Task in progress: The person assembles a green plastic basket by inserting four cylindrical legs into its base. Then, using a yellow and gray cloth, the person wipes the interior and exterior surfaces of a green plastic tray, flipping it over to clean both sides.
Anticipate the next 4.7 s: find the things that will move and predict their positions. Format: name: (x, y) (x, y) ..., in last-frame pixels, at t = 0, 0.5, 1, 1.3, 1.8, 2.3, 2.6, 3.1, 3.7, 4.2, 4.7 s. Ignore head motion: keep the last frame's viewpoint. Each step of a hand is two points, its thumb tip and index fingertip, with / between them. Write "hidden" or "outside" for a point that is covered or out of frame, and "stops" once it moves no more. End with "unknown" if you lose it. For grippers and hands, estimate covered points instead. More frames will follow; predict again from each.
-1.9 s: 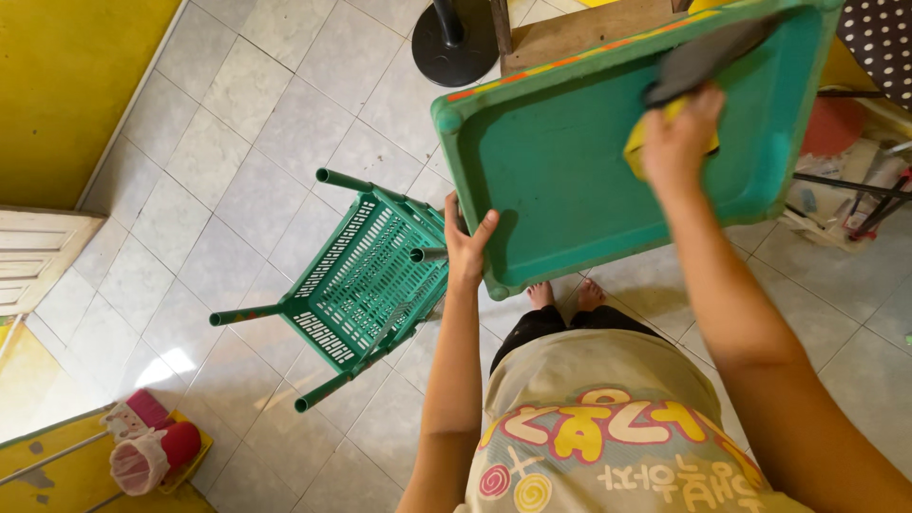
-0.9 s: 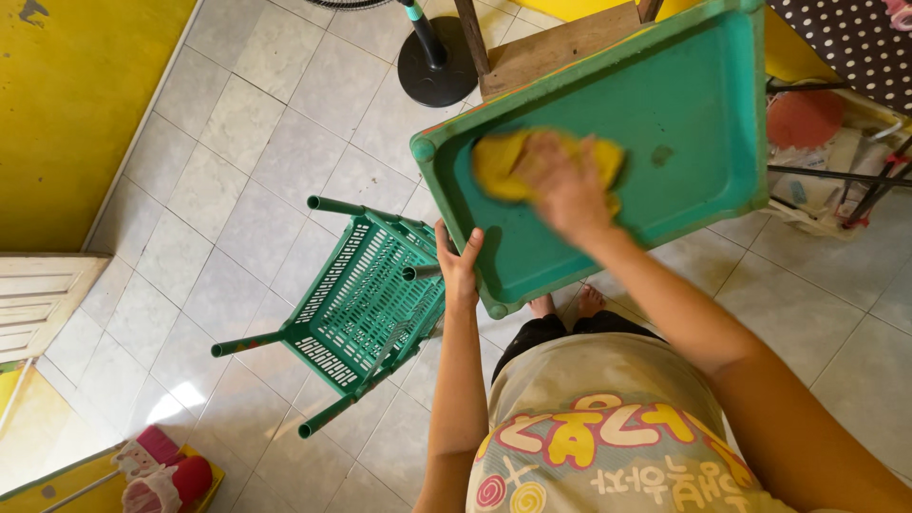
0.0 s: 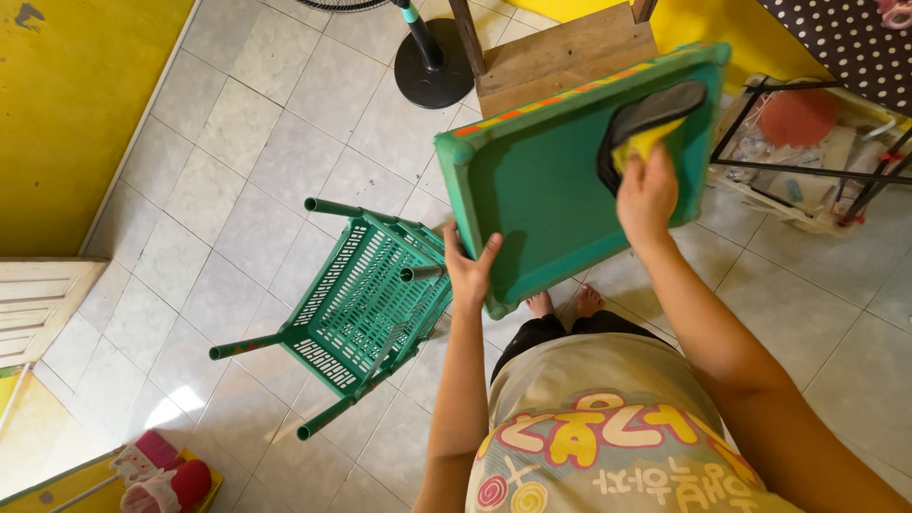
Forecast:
green plastic tray: (581, 178) (583, 182) (625, 234) (646, 225) (655, 217) (630, 222) (621, 225) (602, 248) (638, 230) (588, 235) (567, 246)
yellow and gray cloth: (648, 131) (588, 224) (660, 216) (673, 200) (569, 232) (622, 212) (693, 165) (760, 164) (650, 174) (650, 196) (648, 184)
left hand: (498, 236)/(470, 219) (464, 229)/(457, 223) (460, 233)/(435, 217) (525, 281)/(509, 246) (555, 272)/(520, 232) (542, 277)/(501, 242) (531, 283)/(488, 249) (477, 301)/(448, 264) (572, 290)/(554, 235) (540, 256)/(526, 252) (466, 246)/(494, 266)
right hand: (625, 159)/(629, 159) (555, 278)/(566, 268) (647, 269)/(638, 237) (654, 254)/(659, 215) (550, 307)/(552, 276) (578, 278)/(581, 251) (670, 210)/(690, 184) (744, 166)/(726, 159) (613, 201)/(626, 189) (718, 198)/(672, 193) (615, 214)/(608, 189)

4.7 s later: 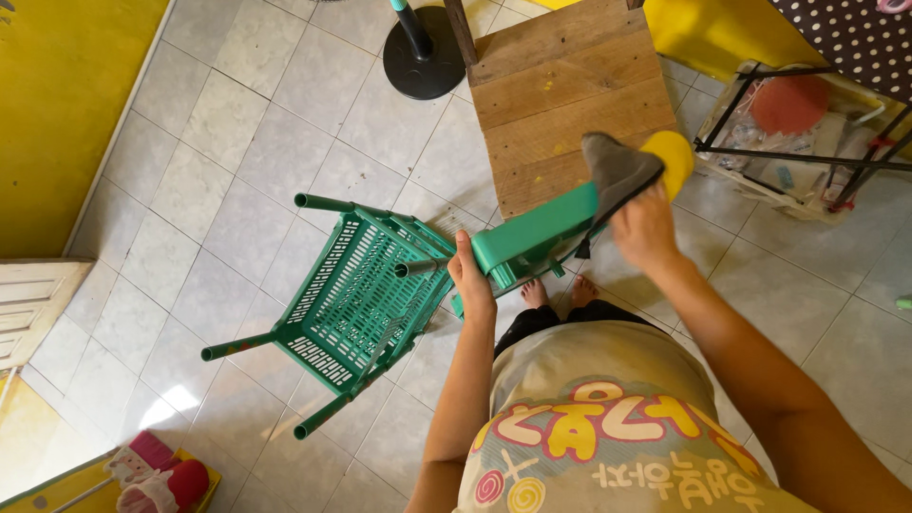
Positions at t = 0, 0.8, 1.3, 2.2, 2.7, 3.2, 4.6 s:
green plastic tray: (559, 235) (558, 232) (616, 226) (550, 253) (569, 216) (566, 211) (591, 170)
yellow and gray cloth: (638, 171) (658, 222) (577, 225) (731, 179) (757, 136) (793, 122) (570, 175)
left hand: (457, 236)/(486, 257) (422, 239)/(446, 241) (509, 233)/(497, 223) (385, 250)/(408, 252) (381, 267)/(411, 219) (436, 239)/(425, 226) (435, 207)/(433, 193)
right hand: (605, 202)/(599, 177) (672, 173)/(652, 163) (582, 206)/(572, 197) (776, 150)/(770, 144) (756, 115)/(752, 98) (814, 116)/(788, 86) (528, 209)/(524, 182)

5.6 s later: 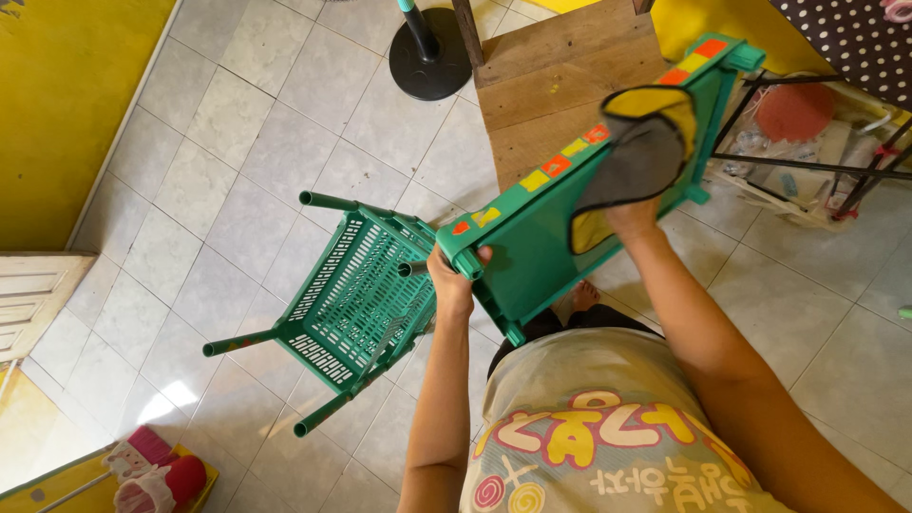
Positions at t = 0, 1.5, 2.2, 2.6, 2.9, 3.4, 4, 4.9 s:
green plastic tray: (587, 197) (593, 245) (586, 210) (572, 205) (571, 217) (568, 248) (562, 251) (505, 255)
yellow and gray cloth: (637, 160) (712, 185) (637, 229) (626, 242) (643, 214) (681, 176) (692, 198) (628, 188)
left hand: (489, 247)/(472, 232) (570, 281)/(531, 217) (588, 236)/(555, 219) (578, 222)/(543, 208) (573, 230)/(544, 218) (568, 267)/(548, 248) (517, 279)/(503, 257) (478, 264)/(458, 249)
right hand: (606, 167)/(607, 145) (677, 172)/(644, 152) (629, 215)/(621, 185) (624, 219)/(622, 203) (600, 207)/(608, 190) (635, 178)/(630, 156) (698, 168)/(684, 161) (644, 175)/(641, 182)

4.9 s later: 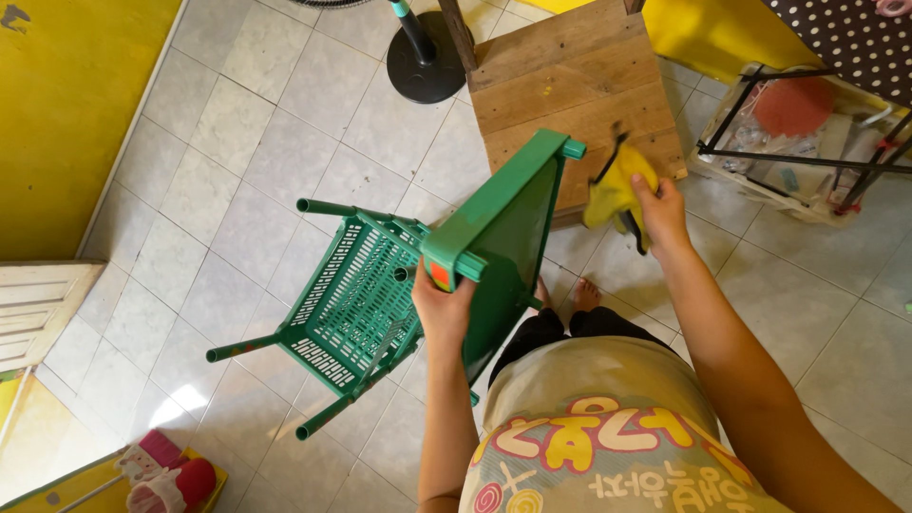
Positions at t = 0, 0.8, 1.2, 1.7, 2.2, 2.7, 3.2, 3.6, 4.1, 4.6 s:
green plastic tray: (499, 256) (526, 254) (528, 280) (566, 250) (550, 237) (519, 226) (355, 327) (298, 335) (305, 311) (302, 314)
yellow and gray cloth: (621, 190) (599, 192) (548, 190) stops
left hand: (473, 266)/(453, 252) (569, 273)/(532, 241) (616, 269)/(590, 239) (665, 259)/(623, 238) (443, 326)/(427, 315) (424, 338)/(394, 315) (311, 449)/(286, 441) (256, 444)/(233, 437) (279, 411)/(260, 405) (254, 411)/(235, 403)
right hand: (637, 177)/(635, 184) (613, 170)/(594, 173) (636, 165)/(587, 202) (680, 172)/(663, 190) (649, 147)/(630, 160) (636, 146)/(619, 144) (415, 234)/(409, 219) (348, 248)/(348, 237) (346, 241)/(350, 224) (365, 236)/(373, 226)

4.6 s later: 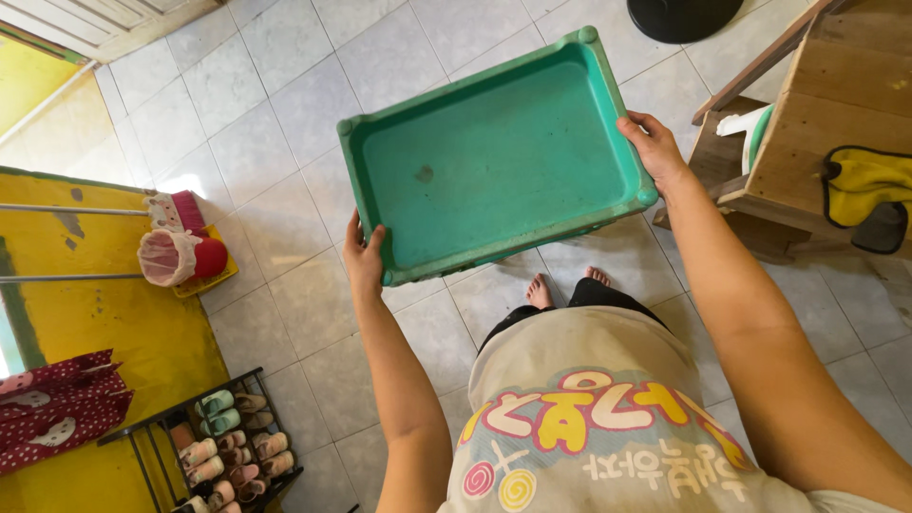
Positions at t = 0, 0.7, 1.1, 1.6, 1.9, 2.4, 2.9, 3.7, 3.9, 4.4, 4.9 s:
green plastic tray: (492, 161) (491, 149) (549, 139) (546, 136) (550, 139) (534, 149) (520, 161) (453, 198) (448, 191) (461, 167) (466, 181)
green plastic basket rack with legs: (524, 203) (524, 203) (524, 203) (524, 203) (524, 203) hidden hidden hidden hidden (543, 188) (555, 198)
left hand: (381, 229)/(359, 208) (380, 246)/(398, 238) (442, 241)/(461, 230) (484, 273)/(466, 264) (484, 277)/(446, 253) (569, 251)/(561, 218) (558, 244)/(561, 224) (591, 227)/(579, 191) (578, 228)/(572, 192) (531, 301)/(515, 252) (531, 238)/(528, 201)
right hand: (622, 120)/(619, 115) (623, 126)/(641, 121) (498, 275)/(488, 243) (500, 267)/(487, 258) (504, 271)/(484, 254) (683, 150)/(705, 132) (672, 158)/(677, 153) (598, 208)/(598, 187) (586, 201)/(585, 183) (557, 300)/(542, 288) (587, 86)/(585, 83)

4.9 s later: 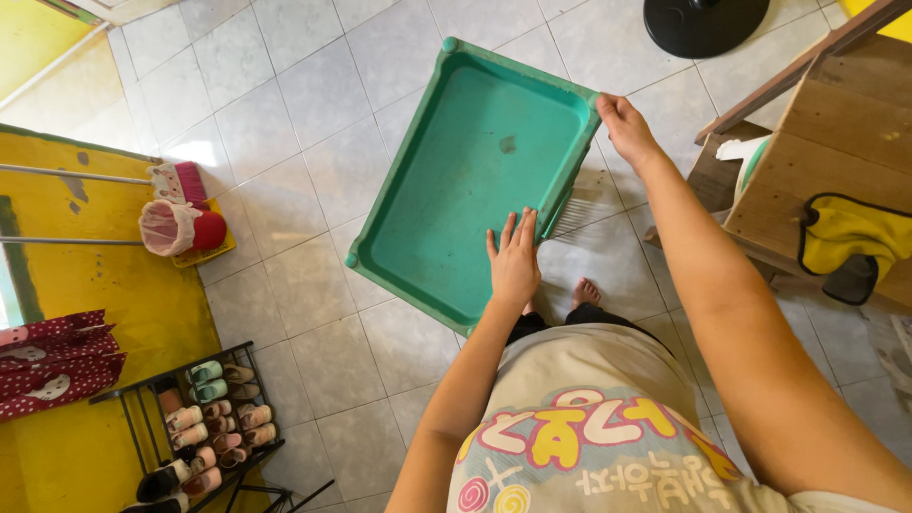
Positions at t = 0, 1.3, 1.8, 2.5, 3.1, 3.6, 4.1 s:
green plastic tray: (473, 185) (479, 179) (482, 193) (496, 194) (481, 171) (494, 155) (501, 154)
green plastic basket rack with legs: (560, 211) hidden hidden hidden hidden (476, 276) (498, 276)
left hand: (531, 249)/(531, 213) (527, 245)/(499, 215) (473, 323)/(450, 304) (382, 259)/(369, 247) (459, 293)/(435, 283) (480, 266)/(471, 250) (472, 237)/(464, 222)
right hand: (604, 102)/(603, 98) (539, 209)/(544, 206) (517, 268)/(524, 264) (502, 327)/(506, 340) (599, 232)/(628, 224) (578, 220)/(618, 183) (616, 247)/(642, 193)

